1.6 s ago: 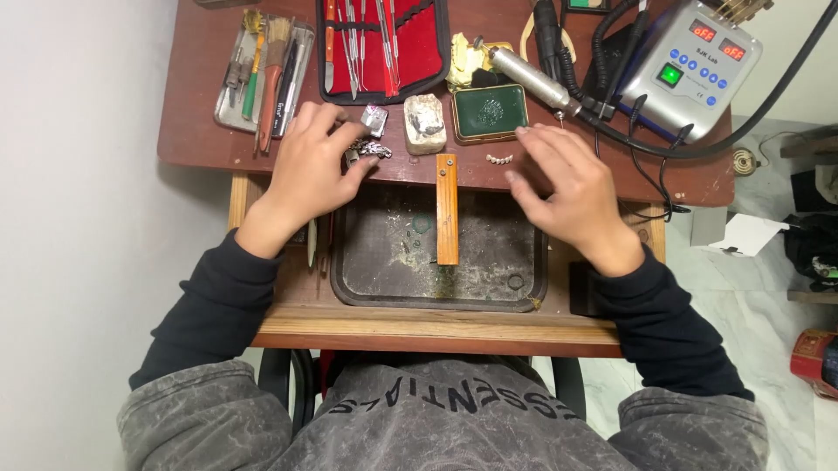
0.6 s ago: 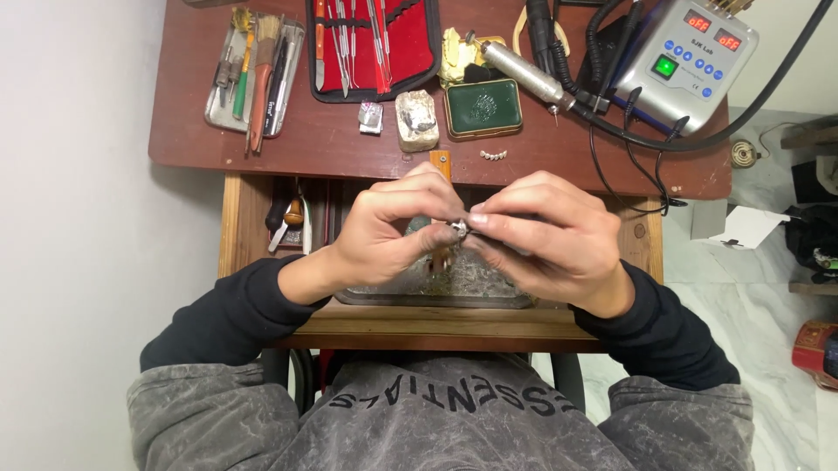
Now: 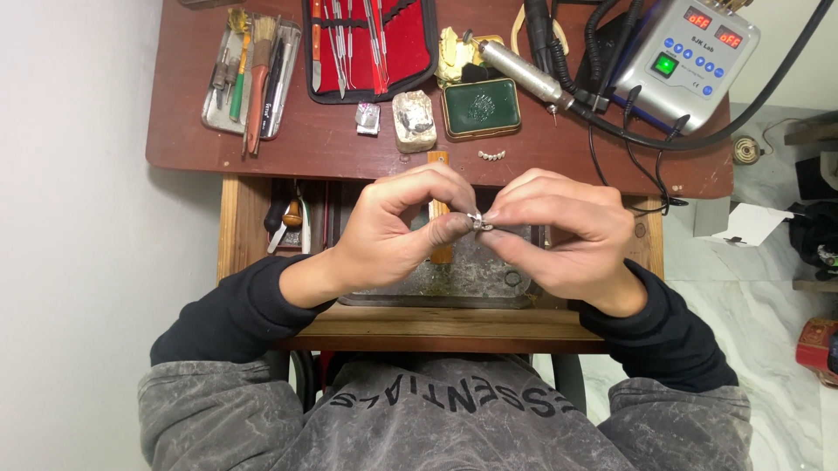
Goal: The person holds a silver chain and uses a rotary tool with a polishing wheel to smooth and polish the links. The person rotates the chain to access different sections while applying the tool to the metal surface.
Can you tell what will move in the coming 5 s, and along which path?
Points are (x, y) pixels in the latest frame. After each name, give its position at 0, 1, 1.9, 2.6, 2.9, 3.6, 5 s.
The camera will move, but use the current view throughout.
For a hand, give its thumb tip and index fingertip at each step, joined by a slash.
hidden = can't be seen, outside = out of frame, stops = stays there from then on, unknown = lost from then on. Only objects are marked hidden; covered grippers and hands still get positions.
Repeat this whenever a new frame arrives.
silver link chain: (477, 222) (480, 264) (473, 268) (479, 257) (477, 242) (460, 195) (432, 186)
silver rotary tool with white polishing wheel: (521, 72) (521, 72) (521, 72) (521, 72) (521, 72) (521, 72) (525, 132)
left hand: (470, 219)/(478, 213) (485, 265)/(479, 255) (469, 270)/(455, 259) (479, 261)/(474, 239) (479, 246)/(479, 233) (462, 205)/(461, 202) (457, 200)/(451, 188)
right hand: (480, 226)/(489, 224) (484, 262)/(488, 253) (481, 265)/(480, 247) (486, 257)/(490, 246) (484, 239)/(490, 230) (497, 176)/(500, 175) (502, 153)/(501, 119)

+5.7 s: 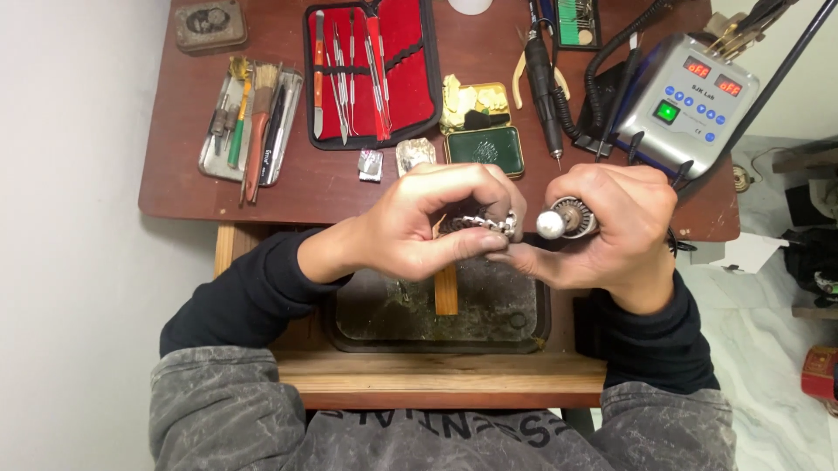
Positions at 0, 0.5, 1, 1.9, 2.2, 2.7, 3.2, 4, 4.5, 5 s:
silver link chain: (484, 224) (495, 232) (454, 209) (475, 218) (469, 212) (458, 211) (421, 168) (520, 375) (534, 395) (544, 421)
silver rotary tool with white polishing wheel: (574, 217) (568, 226) (561, 192) (547, 225) (539, 220) (524, 217) (504, 170) (496, 174) stops
left hand: (500, 238)/(502, 228) (514, 250)/(518, 231) (477, 225)/(472, 215) (483, 227)/(492, 220) (486, 222)/(491, 217) (477, 225)/(477, 216) (445, 178)/(438, 175) (522, 400)/(513, 387) (544, 418)/(554, 414) (546, 443)/(550, 436)
right hand: (497, 251)/(556, 206) (513, 266)/(547, 213) (526, 210)/(541, 179) (489, 247)/(536, 219) (486, 238)/(531, 212) (474, 233)/(514, 208) (439, 195)/(495, 175) stops

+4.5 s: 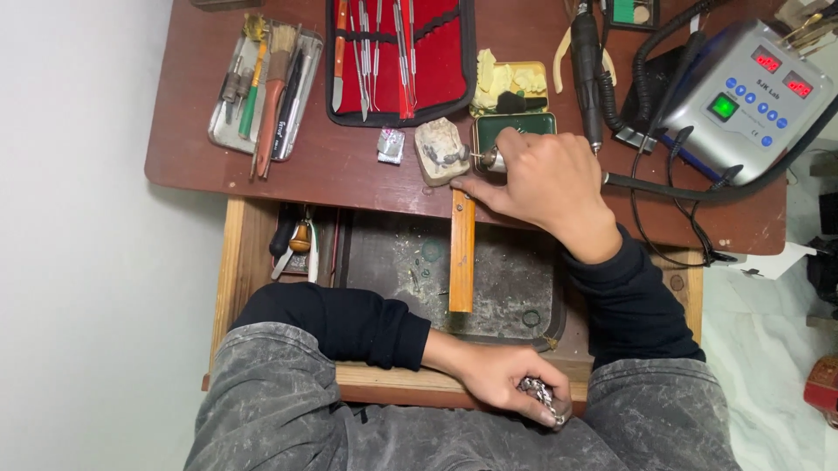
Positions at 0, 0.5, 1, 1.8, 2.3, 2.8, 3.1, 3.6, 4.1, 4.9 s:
silver link chain: (541, 396) (551, 428) (559, 401) (534, 267) (524, 234) (524, 246) (522, 248) (519, 253) stops
silver rotary tool with white polishing wheel: (521, 164) (521, 163) (519, 166) (604, 154) (636, 250) (602, 248) (600, 244) (594, 250) stops
left hand: (549, 421)/(559, 417) (552, 452)/(556, 443) (558, 415)/(569, 414) (552, 286)/(561, 273) (536, 253)/(544, 233) (535, 267)/(535, 244) (534, 260)/(533, 251) (534, 267)/(532, 254) (534, 266)/(533, 256) (535, 273)/(534, 259)
right hand: (457, 181)/(525, 171) (459, 179)/(525, 167) (455, 184)/(525, 169) (602, 168)/(599, 147) (532, 278)/(609, 222) (531, 275)/(599, 228) (531, 279)/(596, 223) (526, 285)/(589, 226) (525, 285)/(585, 228) (525, 293)/(592, 226)

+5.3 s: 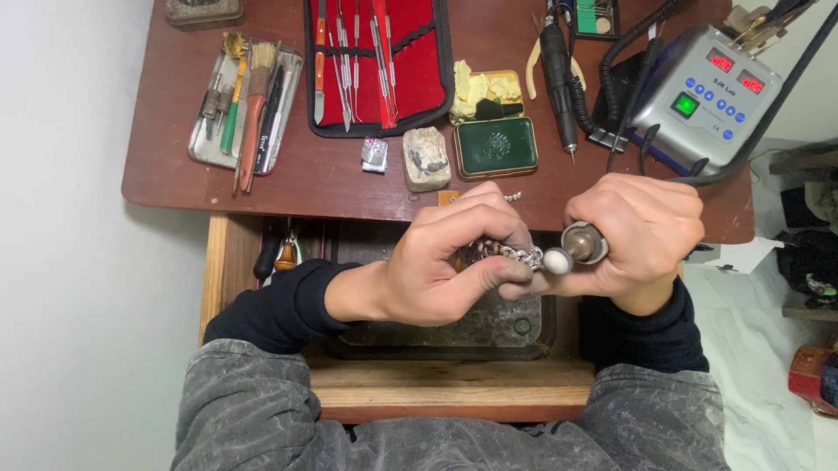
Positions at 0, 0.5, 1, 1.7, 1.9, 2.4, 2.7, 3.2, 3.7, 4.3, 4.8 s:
silver link chain: (508, 253) (507, 255) (507, 257) (513, 268) (517, 272) (519, 272) (521, 275) (523, 278) (526, 281) stops
left hand: (524, 263)/(521, 251) (524, 265)/(523, 252) (523, 267)/(523, 254) (523, 273)/(522, 263) (525, 275)/(527, 265) (527, 280)/(531, 266) (526, 282)/(529, 268) (526, 286)/(529, 268) (524, 287)/(528, 273) stops
right hand: (518, 285)/(575, 220) (511, 289)/(572, 227) (507, 292)/(572, 226) (514, 289)/(574, 227) (519, 289)/(574, 224) (520, 291)/(576, 229) (516, 295)/(576, 230) (525, 294)/(576, 228) (530, 297)/(583, 233) (524, 301)/(578, 236) (522, 300)/(577, 233)

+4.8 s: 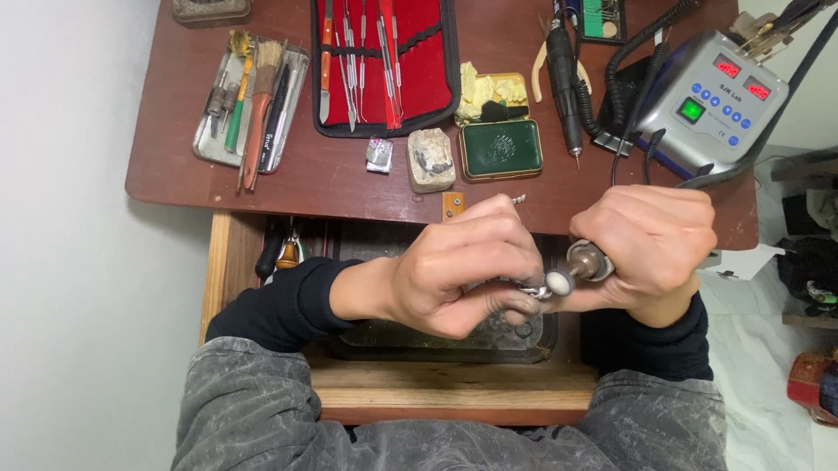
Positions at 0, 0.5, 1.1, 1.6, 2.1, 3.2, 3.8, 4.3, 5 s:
silver link chain: (532, 290) (535, 292) (533, 301) (534, 299) (533, 304) (536, 312) (541, 306) (542, 305) (547, 272)
silver rotary tool with white polishing wheel: (589, 260) (598, 265) (589, 270) (592, 269) (589, 271) (590, 278) (595, 273) (596, 272) (604, 260)
left hand: (528, 296)/(537, 279) (530, 297)/(536, 283) (532, 303)/(539, 289) (527, 301)/(539, 288) (525, 308)/(537, 294) (521, 318)/(539, 302) (532, 303)/(541, 296) (535, 307)/(544, 293) (522, 280)/(540, 267)
right hand: (525, 304)/(581, 238) (534, 304)/(590, 241) (531, 313)/(581, 244) (535, 317)/(581, 243) (528, 323)/(583, 246) (552, 320)/(577, 246) (542, 311)/(587, 243) (539, 316)/(591, 245) (551, 296)/(597, 235)

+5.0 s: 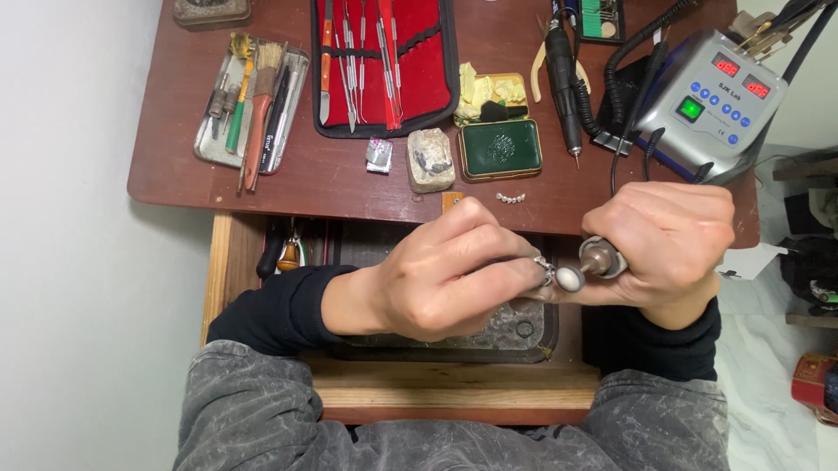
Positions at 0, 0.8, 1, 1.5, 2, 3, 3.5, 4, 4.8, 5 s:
silver link chain: (543, 270) (539, 270) (540, 273) (539, 277) (541, 270) (535, 255) (537, 251) (513, 242) (524, 268) (525, 273)
silver rotary tool with white polishing wheel: (601, 258) (596, 253) (594, 256) (593, 257) (612, 255) (625, 260) (618, 279) (611, 208) (595, 251) (593, 250)
left hand: (519, 278)/(537, 265) (519, 280)/(538, 267) (523, 284)/(539, 270) (525, 282)/(537, 272) (535, 291)/(537, 274) (530, 259)/(537, 246) (528, 254)/(533, 235) (515, 249)/(516, 231) (508, 261)/(525, 261) (510, 264)/(525, 264)
right hand: (548, 294)/(594, 233) (539, 294)/(592, 234) (541, 295)/(590, 235) (538, 300)/(590, 236) (540, 293)/(604, 236) (533, 273)/(608, 241) (549, 262)/(562, 225) (565, 212)/(587, 179) (521, 294)/(588, 233) (506, 305)/(585, 230)

